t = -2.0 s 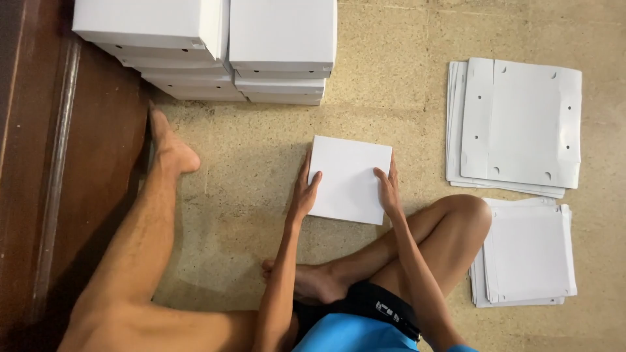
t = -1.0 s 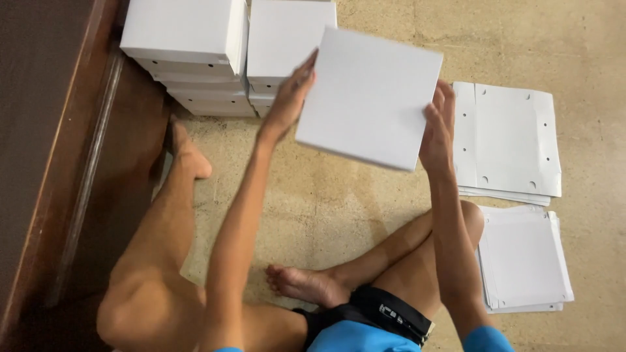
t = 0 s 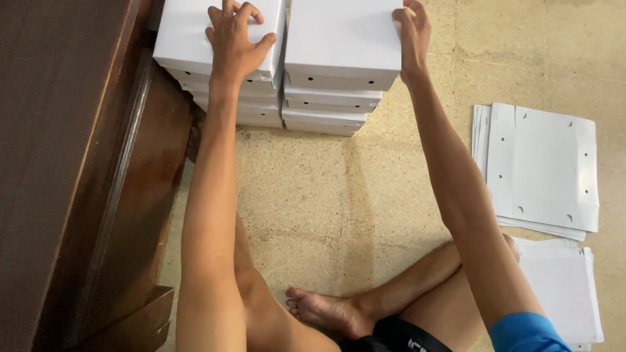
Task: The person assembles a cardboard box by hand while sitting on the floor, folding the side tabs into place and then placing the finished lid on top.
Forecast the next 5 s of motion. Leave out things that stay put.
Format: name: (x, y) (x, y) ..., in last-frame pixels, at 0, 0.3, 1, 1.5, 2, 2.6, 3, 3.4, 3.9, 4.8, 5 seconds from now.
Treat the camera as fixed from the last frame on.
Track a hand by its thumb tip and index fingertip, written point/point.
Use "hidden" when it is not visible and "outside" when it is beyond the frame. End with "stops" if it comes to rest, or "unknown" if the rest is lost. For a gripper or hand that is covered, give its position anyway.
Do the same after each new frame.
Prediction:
assembled white cardboard box: (343, 41) (333, 41) (327, 71) stops
foldable die-cut cardboard box blank: (542, 167) (542, 167) (542, 167) (542, 167) (540, 163) (540, 164) (554, 164) (589, 150) outside (437, 220) (371, 218)
left hand: (273, 35)/(258, 25) (279, 32)/(258, 24) (377, 87)/(390, 57) (447, 191)/(460, 167) (495, 219)/(517, 170) (498, 218)/(510, 180) (499, 221)/(515, 187) (502, 219)/(515, 177) (479, 210)/(455, 178) (354, 231)/(347, 220) (313, 231)/(298, 235)
right hand: (393, 14)/(398, 4) (385, 17)/(390, 5) (427, 177)/(418, 173) (456, 181)/(453, 174) (566, 202)/(599, 210) (567, 201)/(597, 209) (616, 193)/(618, 195) outside outside (570, 198)/(602, 191) (448, 215)/(458, 199)

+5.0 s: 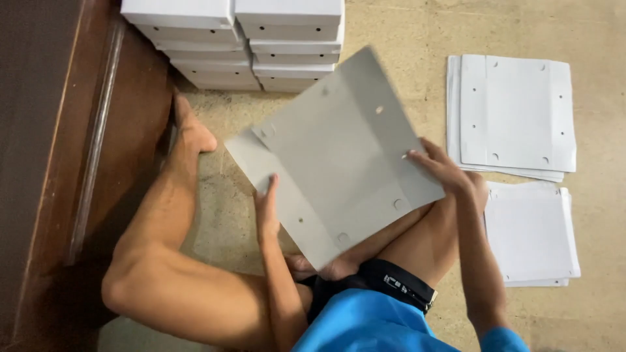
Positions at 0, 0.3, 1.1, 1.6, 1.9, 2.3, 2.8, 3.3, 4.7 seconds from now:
foldable die-cut cardboard box blank: (337, 159) (322, 194) (339, 158) (342, 161) (345, 167) (341, 164) (333, 157) (336, 151) (346, 154)
left hand: (277, 167)/(270, 178) (280, 204)/(278, 209) (289, 192)/(276, 192) (296, 208)/(291, 199) (304, 216)/(301, 190) (300, 220)/(298, 196) (313, 204)/(283, 179) (311, 195)/(292, 176) (319, 190)/(315, 192)
right hand: (406, 148)/(422, 139) (398, 153)/(403, 151) (389, 170)/(404, 151) (382, 233)/(376, 213) (380, 210)/(374, 194) (371, 187)/(368, 178) (378, 182)/(376, 175) (385, 167)/(383, 169) (384, 173)/(387, 178)

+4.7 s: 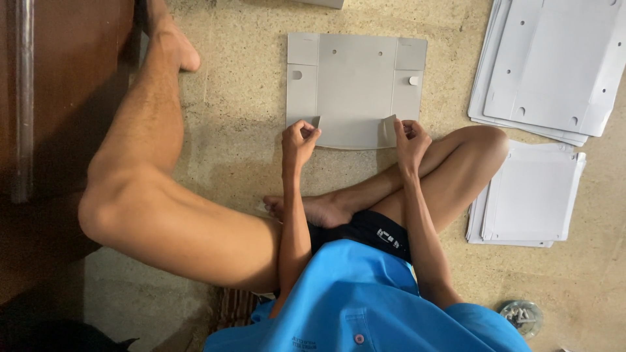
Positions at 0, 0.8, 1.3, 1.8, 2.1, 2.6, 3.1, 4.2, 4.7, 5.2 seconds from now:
left hand: (320, 132)/(315, 133) (320, 131)/(314, 123) (322, 130)/(308, 123) (303, 130)/(289, 121) (314, 133)/(309, 124) (325, 130)/(316, 121) (324, 128)/(313, 120) (330, 124)/(319, 123) (332, 126)/(321, 123) (327, 131)/(319, 128)
right hand: (396, 119)/(398, 125) (395, 119)/(402, 118) (317, 146)/(324, 138) (315, 144)/(322, 128) (325, 136)/(327, 128) (332, 134)/(334, 127) (327, 140)/(331, 127) (328, 126)/(327, 126) stops

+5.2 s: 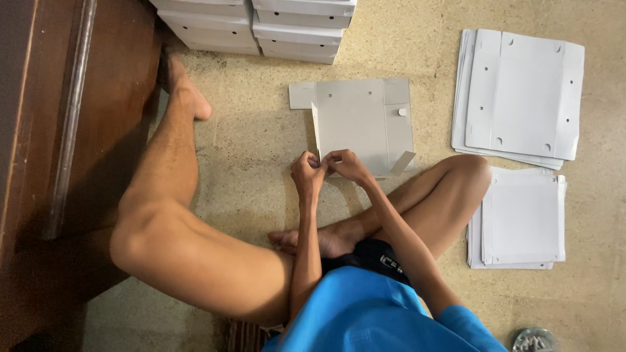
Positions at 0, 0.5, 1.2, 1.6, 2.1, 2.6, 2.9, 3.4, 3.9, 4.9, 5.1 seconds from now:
foldable die-cut cardboard box blank: (354, 126) (351, 136) (345, 146) (350, 149) (356, 154) (358, 158) (364, 154) (362, 159) stops
left hand: (326, 165)/(318, 163) (324, 168)/(313, 163) (309, 163)/(301, 138) (307, 156)/(299, 136) (291, 139)/(283, 125) (316, 153)/(312, 149) (313, 157)/(311, 156) (313, 156)/(314, 162) stops
right hand: (327, 163)/(322, 162) (323, 175)/(320, 172) (300, 116)/(295, 101) (283, 128)/(284, 121) (282, 139)/(280, 126) (304, 127)/(294, 111) (328, 140)/(327, 126) (322, 163)/(321, 152) (319, 164)/(317, 152) stops

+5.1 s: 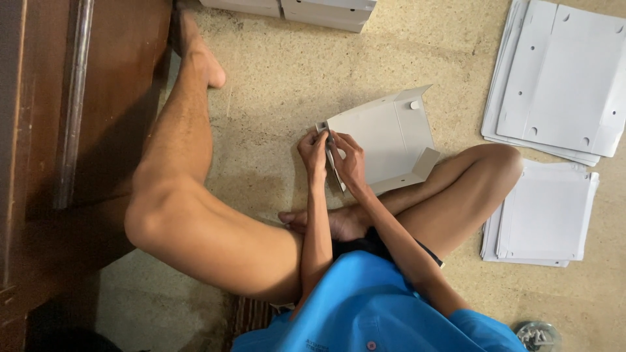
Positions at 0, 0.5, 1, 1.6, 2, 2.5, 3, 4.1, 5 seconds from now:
foldable die-cut cardboard box blank: (378, 141) (378, 141) (377, 142) (377, 142) (378, 142) (377, 145) (378, 143) (358, 138) (347, 144)
left hand: (327, 133)/(327, 138) (327, 133)/(324, 141) (327, 133)/(324, 143) (326, 132)/(325, 141) (327, 134)/(324, 144) (331, 129)/(316, 132) (322, 132)/(320, 131) (382, 143)/(366, 123) (393, 159)/(373, 115)
right hand: (330, 142)/(330, 129) (330, 143)/(328, 130) (330, 144)/(327, 131) (334, 146)/(330, 131) (334, 145)/(328, 131) (329, 143)/(326, 132) (327, 128)/(321, 125) (423, 141)/(423, 135) (393, 118)/(393, 116)

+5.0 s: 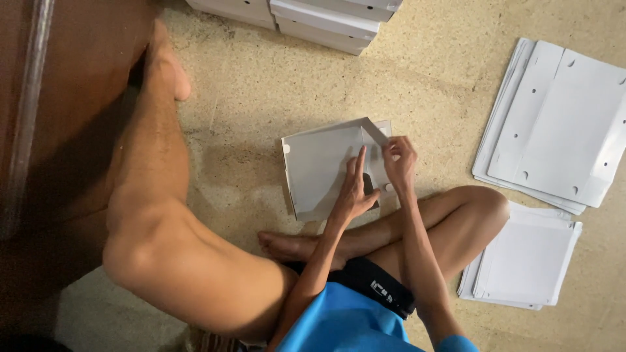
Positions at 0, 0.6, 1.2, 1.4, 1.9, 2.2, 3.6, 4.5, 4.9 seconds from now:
foldable die-cut cardboard box blank: (335, 169) (334, 172) (328, 172) (331, 174) (333, 178) stops
left hand: (380, 193)/(364, 145) (376, 190)/(371, 143) (374, 193)/(375, 150) (377, 195)/(380, 155) (384, 183)/(386, 165) (388, 181)/(386, 169) (377, 174)/(378, 157) stops
right hand: (386, 145)/(386, 143) (382, 169)/(398, 151) (371, 173)/(379, 148) (375, 178)/(379, 151) (378, 171)/(382, 154) (381, 175)/(382, 157) (384, 160)/(379, 163) stops

